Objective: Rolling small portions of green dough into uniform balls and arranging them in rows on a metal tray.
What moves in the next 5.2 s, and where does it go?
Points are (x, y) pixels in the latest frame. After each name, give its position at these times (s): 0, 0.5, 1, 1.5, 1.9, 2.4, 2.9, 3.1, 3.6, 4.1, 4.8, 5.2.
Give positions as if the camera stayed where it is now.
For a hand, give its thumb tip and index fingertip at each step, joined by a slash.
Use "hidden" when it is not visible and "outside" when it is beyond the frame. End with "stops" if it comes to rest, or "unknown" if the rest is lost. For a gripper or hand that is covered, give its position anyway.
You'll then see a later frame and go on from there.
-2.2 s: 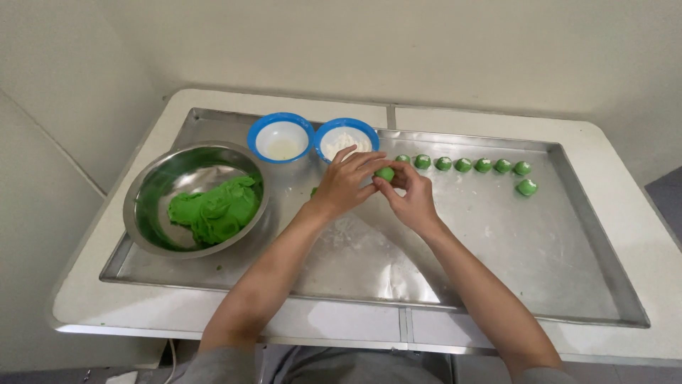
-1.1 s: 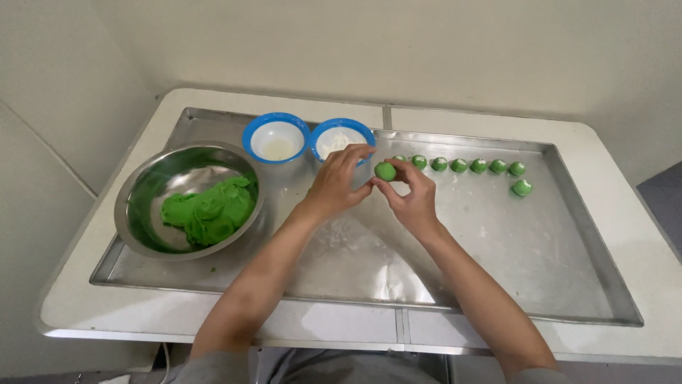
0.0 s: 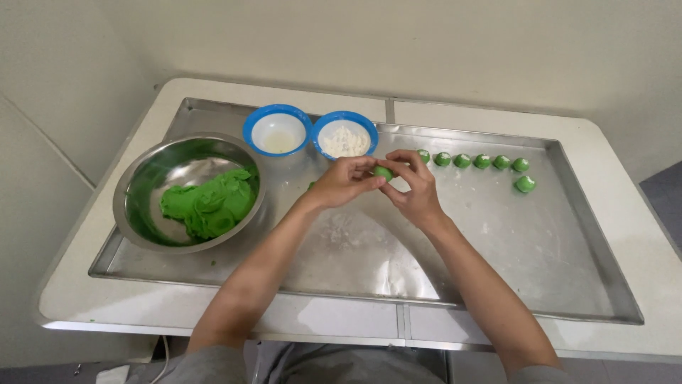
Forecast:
left hand: (386, 183)/(389, 167) (382, 176)/(388, 162) (373, 175)/(382, 151) (373, 178)/(382, 151) (373, 180)/(382, 151) (369, 165)/(376, 149) (382, 177)/(387, 166) (384, 178)/(387, 170) (388, 180)/(381, 159) (378, 170)/(384, 163) (379, 167)/(387, 162) (385, 165)/(396, 172)
right hand: (377, 178)/(379, 161) (374, 181)/(384, 155) (378, 176)/(386, 155) (380, 174)/(388, 153) (379, 177)/(381, 157) (384, 171)/(391, 150) (375, 182)/(381, 157) (375, 183)/(380, 159) (382, 173)/(388, 158) (379, 175)/(388, 157) (375, 179)/(382, 159) (374, 180)/(379, 161)

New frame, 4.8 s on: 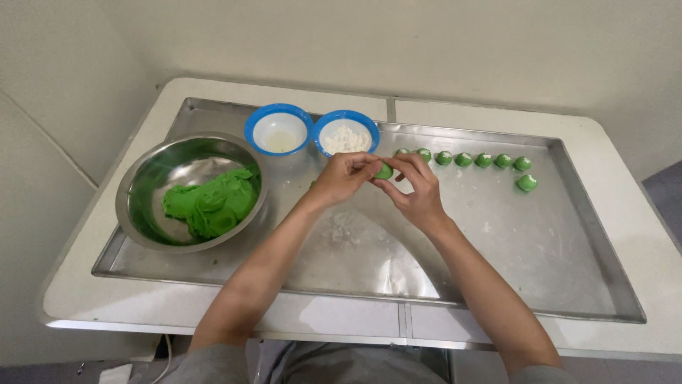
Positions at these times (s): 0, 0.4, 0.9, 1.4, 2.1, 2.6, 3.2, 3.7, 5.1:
green dough ball: (383, 171) (381, 172) (383, 165) (385, 172) (389, 168) (382, 168) (384, 172) (393, 167) (385, 187)
left hand: (380, 165)/(389, 160) (386, 163)/(398, 170) (385, 162)/(395, 162) (385, 178)/(387, 167) (382, 185)/(390, 150) (383, 176)/(391, 156) (384, 181)/(396, 159) stops
right hand: (376, 177)/(384, 157) (375, 178)/(381, 159) (381, 172)/(387, 153) (377, 180)/(380, 158) (390, 167)/(381, 156) (396, 167)/(379, 157) (384, 171)/(377, 160) (382, 176)/(394, 154) (365, 195)/(371, 169)

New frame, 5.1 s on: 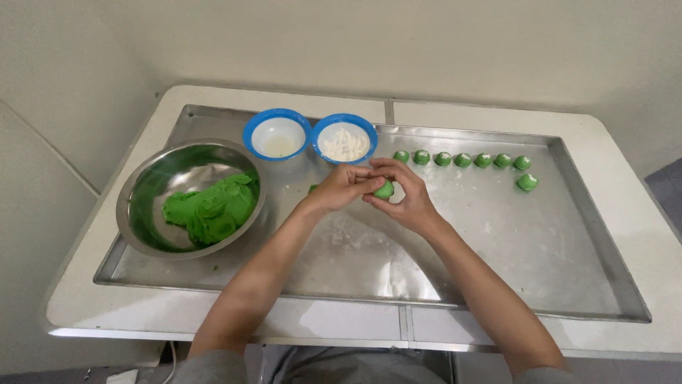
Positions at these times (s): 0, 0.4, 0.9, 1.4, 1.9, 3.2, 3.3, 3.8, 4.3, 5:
green dough ball: (383, 189) (383, 192) (389, 198) (390, 192) (393, 200) (376, 172) (378, 174) (380, 180) (385, 177) (387, 174)
left hand: (384, 182)/(392, 175) (385, 201)/(389, 183) (387, 203)/(382, 200) (387, 202)/(394, 188) (393, 203)/(399, 193) (377, 173)/(377, 162) (378, 175)/(377, 165) (378, 171)/(383, 168) (381, 175)/(385, 168) (375, 164)/(386, 158)
right hand: (363, 198)/(369, 172) (365, 198)/(366, 183) (361, 205)/(374, 192) (366, 197)/(378, 187) (367, 197)/(379, 196) (369, 189)/(376, 157) (368, 190)/(375, 160) (368, 189)/(379, 160) (374, 181)/(381, 162) (374, 179)/(387, 158)

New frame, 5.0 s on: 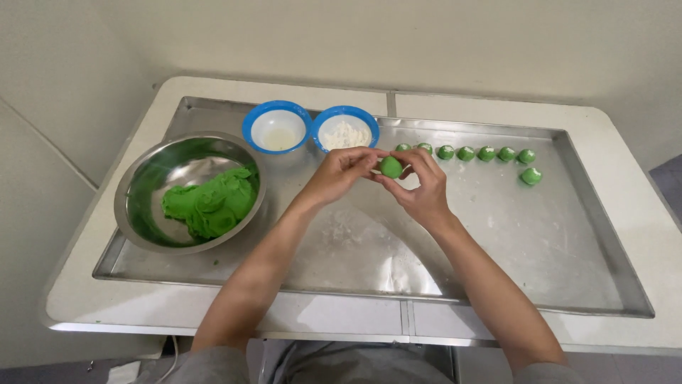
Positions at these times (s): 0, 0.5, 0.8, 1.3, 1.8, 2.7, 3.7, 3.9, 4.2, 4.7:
green dough ball: (390, 167) (387, 168) (382, 173) (376, 172) (382, 171) (386, 171) (384, 172) (379, 172) stops
left hand: (377, 158)/(389, 152) (386, 176)/(387, 153) (388, 182)/(383, 163) (382, 164)/(382, 162) (386, 187)/(385, 160) (377, 166)/(388, 157) (385, 182)/(391, 164) (382, 182)/(385, 168) (378, 176)/(384, 162) (376, 175)/(386, 157)
right hand: (376, 173)/(390, 151) (379, 173)/(390, 155) (379, 176)/(386, 162) (371, 182)/(377, 156) (378, 178)/(385, 156) (377, 175)/(385, 157) (379, 173)/(387, 161) (371, 183)/(377, 156) stops

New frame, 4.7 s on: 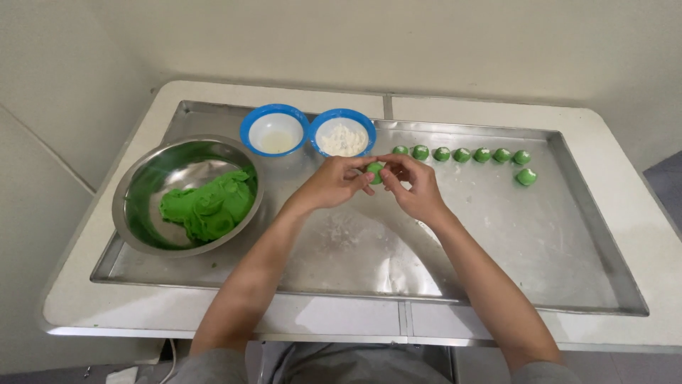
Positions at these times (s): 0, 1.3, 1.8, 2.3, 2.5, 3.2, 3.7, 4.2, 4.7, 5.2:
green dough ball: (375, 172) (400, 160) (504, 166) (501, 173) stops
left hand: (373, 176)/(382, 159) (372, 167)/(373, 153) (361, 173)/(366, 165) (353, 165)/(356, 159) (348, 160)/(349, 155) (341, 158)/(343, 153) stops
right hand: (382, 172)/(379, 158) (395, 170)/(400, 152) (494, 173)/(510, 163) (493, 181)/(509, 167) (495, 175)/(510, 165) (506, 167)/(521, 158) (512, 184)/(536, 170) (521, 177)/(538, 169) (520, 174)/(536, 169) (519, 181)/(539, 161)

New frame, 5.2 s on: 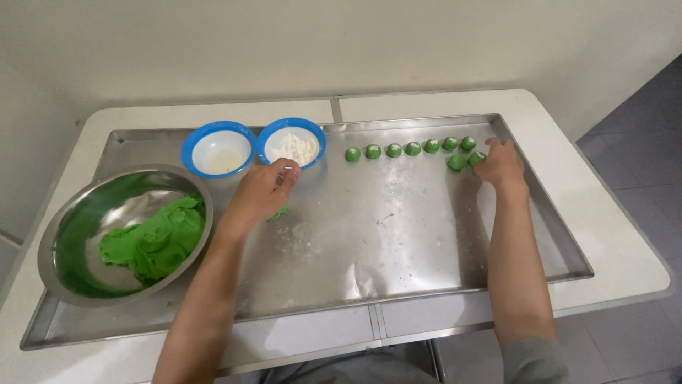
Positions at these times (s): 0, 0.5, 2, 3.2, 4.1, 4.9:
left hand: (296, 171)/(297, 169) (297, 171)/(299, 168) (269, 215)/(276, 195) (277, 210)/(276, 201) stops
right hand: (474, 166)/(489, 145) (453, 166)/(461, 154) (306, 153)/(306, 151) (465, 154)/(462, 156) stops

